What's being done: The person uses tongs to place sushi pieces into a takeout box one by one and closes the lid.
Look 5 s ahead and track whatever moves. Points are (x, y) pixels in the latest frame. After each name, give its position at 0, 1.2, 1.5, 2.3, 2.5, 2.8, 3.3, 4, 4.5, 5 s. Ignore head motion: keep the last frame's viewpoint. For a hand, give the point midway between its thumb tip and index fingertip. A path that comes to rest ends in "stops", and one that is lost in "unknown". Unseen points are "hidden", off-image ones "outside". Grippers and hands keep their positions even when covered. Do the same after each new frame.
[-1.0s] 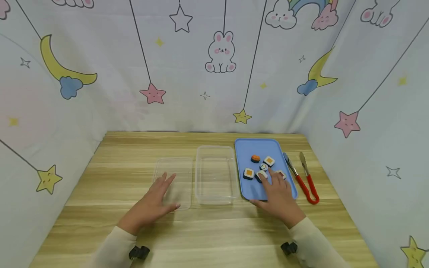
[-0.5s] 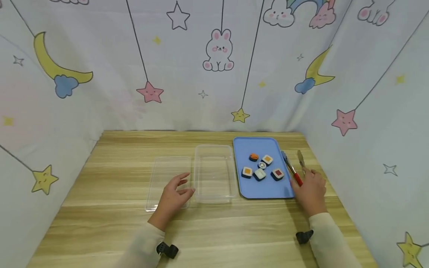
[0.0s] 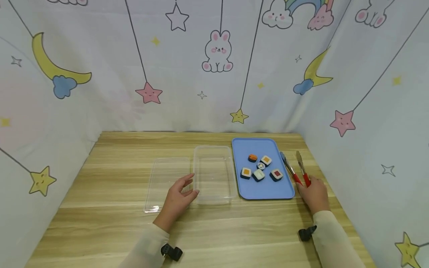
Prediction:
red-handled metal tongs: (300, 175) (278, 169) (275, 168) (274, 168) (274, 167) (271, 162) (251, 156) (222, 160) (221, 161) (229, 157)
orange roe-topped sushi: (252, 158) (252, 158) (252, 158) (252, 157) (252, 156) (248, 150) (225, 146) (199, 158) (200, 162) (201, 162)
right hand: (298, 180) (279, 173) (277, 172) (276, 172) (276, 171) (272, 168) (254, 161) (225, 164) (224, 165) (231, 160)

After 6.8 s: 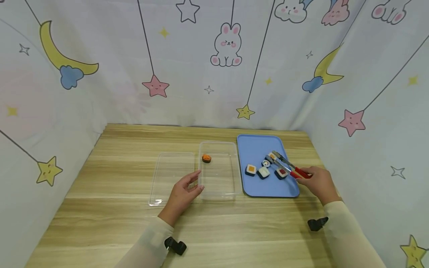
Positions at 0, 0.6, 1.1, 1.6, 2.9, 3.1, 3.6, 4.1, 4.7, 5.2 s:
red-handled metal tongs: (292, 169) (290, 160) (275, 152) (258, 152) (237, 159) (237, 159) (241, 156) (272, 153) (299, 176) (302, 185)
square sushi with orange center: (271, 157) (267, 148) (250, 141) (232, 142) (216, 159) stops
right hand: (293, 174) (290, 166) (276, 158) (259, 156) (240, 162) (240, 162) (244, 159) (273, 158) (299, 180) (303, 190)

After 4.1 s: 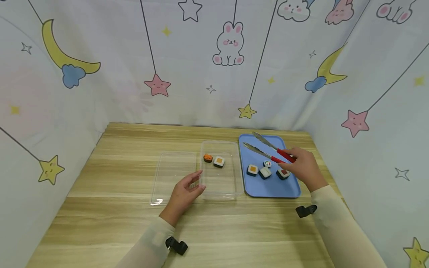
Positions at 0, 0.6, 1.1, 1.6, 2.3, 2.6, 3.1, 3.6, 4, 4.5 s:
red-handled metal tongs: (274, 153) (301, 176) (304, 186) (304, 185) (297, 173) (290, 168) (279, 163) (266, 159) (255, 161) (239, 164)
square sushi with red center: (283, 173) (283, 173) (283, 172) (283, 171) (275, 160) (268, 155) (256, 151) (243, 149) (230, 152) (216, 159)
right hand: (275, 158) (301, 181) (306, 191) (305, 190) (297, 178) (291, 172) (281, 167) (268, 164) (256, 164) (241, 167)

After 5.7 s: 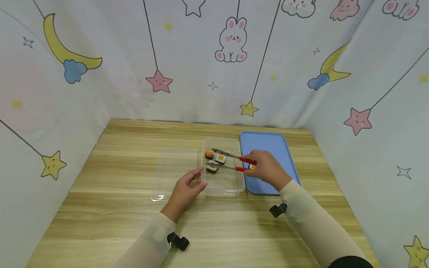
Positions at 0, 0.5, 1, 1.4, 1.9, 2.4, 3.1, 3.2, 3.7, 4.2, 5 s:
red-handled metal tongs: (237, 163) (271, 162) (295, 175) (291, 178) (292, 178) (291, 177) (274, 164) (269, 164) (247, 170) (239, 174) (240, 174)
small round sushi roll: (269, 161) (269, 161) (269, 161) (269, 161) (269, 161) (269, 159) (247, 148) (242, 149) (220, 160) (211, 172) (210, 179)
right hand: (239, 166) (272, 166) (294, 179) (292, 181) (291, 182) (292, 181) (275, 169) (271, 169) (250, 173) (241, 177) (242, 175)

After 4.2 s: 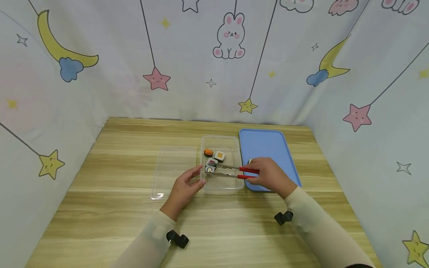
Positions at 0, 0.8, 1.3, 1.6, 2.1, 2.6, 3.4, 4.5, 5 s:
red-handled metal tongs: (238, 172) (239, 171) (274, 161) (286, 175) (291, 185) (292, 184) (283, 170) (246, 167) (246, 169)
square sushi with pale green center: (264, 170) (264, 170) (264, 170) (264, 170) (265, 170) (266, 168) (255, 155) (219, 168) (219, 173)
right hand: (240, 175) (241, 173) (274, 165) (287, 177) (291, 188) (293, 187) (284, 173) (248, 170) (247, 173)

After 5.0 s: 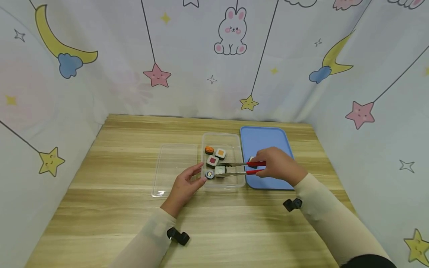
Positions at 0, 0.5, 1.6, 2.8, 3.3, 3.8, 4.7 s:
red-handled metal tongs: (247, 167) (246, 164) (284, 175) (281, 168) (262, 162) (252, 158) (257, 150)
square sushi with orange center: (253, 162) (253, 162) (253, 162) (253, 152) (231, 152) (225, 159) (227, 163)
right hand: (248, 171) (249, 167) (285, 178) (282, 172) (265, 166) (254, 161) (259, 154)

